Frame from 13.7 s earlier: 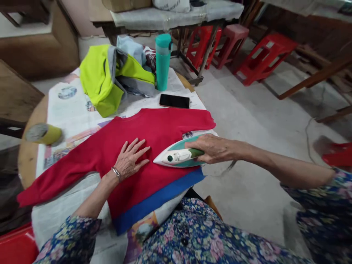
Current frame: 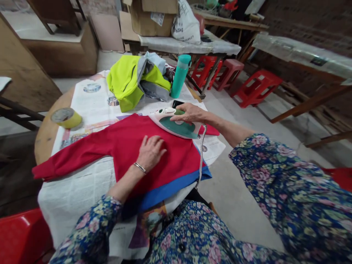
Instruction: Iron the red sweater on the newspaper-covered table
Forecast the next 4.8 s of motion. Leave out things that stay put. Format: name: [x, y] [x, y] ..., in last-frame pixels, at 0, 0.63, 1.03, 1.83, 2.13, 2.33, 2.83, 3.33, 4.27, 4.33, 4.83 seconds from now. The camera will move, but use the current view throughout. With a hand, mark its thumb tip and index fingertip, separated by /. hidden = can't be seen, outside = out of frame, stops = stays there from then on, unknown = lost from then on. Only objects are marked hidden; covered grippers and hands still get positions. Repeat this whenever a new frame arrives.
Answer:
teal and white iron: [177, 123] [156, 109] [172, 115] [168, 116] [157, 119] [156, 119] [181, 127] [206, 166] [200, 150] [197, 147] [213, 165]
left hand: [152, 144]/[151, 137] [174, 161]/[178, 149] [174, 160]/[178, 150] [174, 161]/[179, 150] [174, 161]/[179, 150] [175, 161]/[179, 150] [173, 158]/[174, 149] [170, 153]/[167, 138] [184, 181]/[190, 168] [183, 180]/[190, 168] [186, 180]/[187, 170]
right hand: [168, 120]/[179, 118] [147, 104]/[156, 101] [161, 107]/[168, 106] [158, 108]/[165, 110] [148, 116]/[154, 114] [145, 116]/[151, 114] [171, 119]/[180, 122] [193, 155]/[199, 155] [196, 137]/[197, 139] [194, 134]/[195, 136] [205, 154]/[203, 153]

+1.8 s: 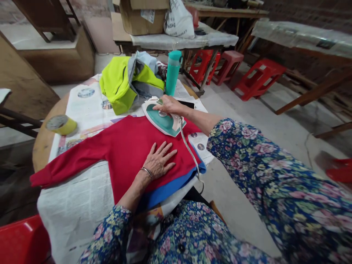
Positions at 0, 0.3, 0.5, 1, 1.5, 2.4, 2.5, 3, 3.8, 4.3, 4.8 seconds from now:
teal and white iron: [163, 117] [152, 121] [150, 121] [176, 128] [204, 167] [197, 150] [194, 148] [211, 166] [205, 161] [221, 162] [171, 157]
left hand: [172, 162]/[177, 151] [172, 162]/[176, 151] [173, 162]/[177, 151] [171, 160]/[172, 150] [168, 154]/[165, 139] [183, 182]/[189, 169] [183, 181]/[189, 168] [184, 181]/[185, 172] [182, 180]/[184, 179] [187, 182]/[190, 171] [189, 187]/[194, 181]
right hand: [152, 109]/[159, 111] [142, 118]/[148, 116] [139, 118]/[145, 117] [165, 120]/[174, 123] [189, 156]/[196, 156] [192, 137]/[194, 139] [189, 134]/[192, 136] [202, 155]/[200, 153] [200, 153]/[198, 153] [213, 150]/[210, 151] [162, 150]/[162, 148]

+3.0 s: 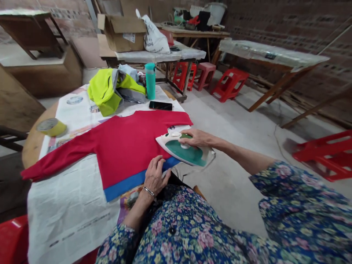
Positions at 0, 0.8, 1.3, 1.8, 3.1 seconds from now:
teal and white iron: [185, 150] [180, 146] [192, 145] [153, 146] hidden
left hand: [167, 168]/[166, 159] [165, 166]/[166, 166] [170, 169]/[171, 159] [171, 171]/[175, 167] [174, 173]/[177, 169]
right hand: [177, 141]/[177, 141] [175, 140]/[174, 141] [184, 136]/[184, 138] [143, 141]/[144, 140] unknown

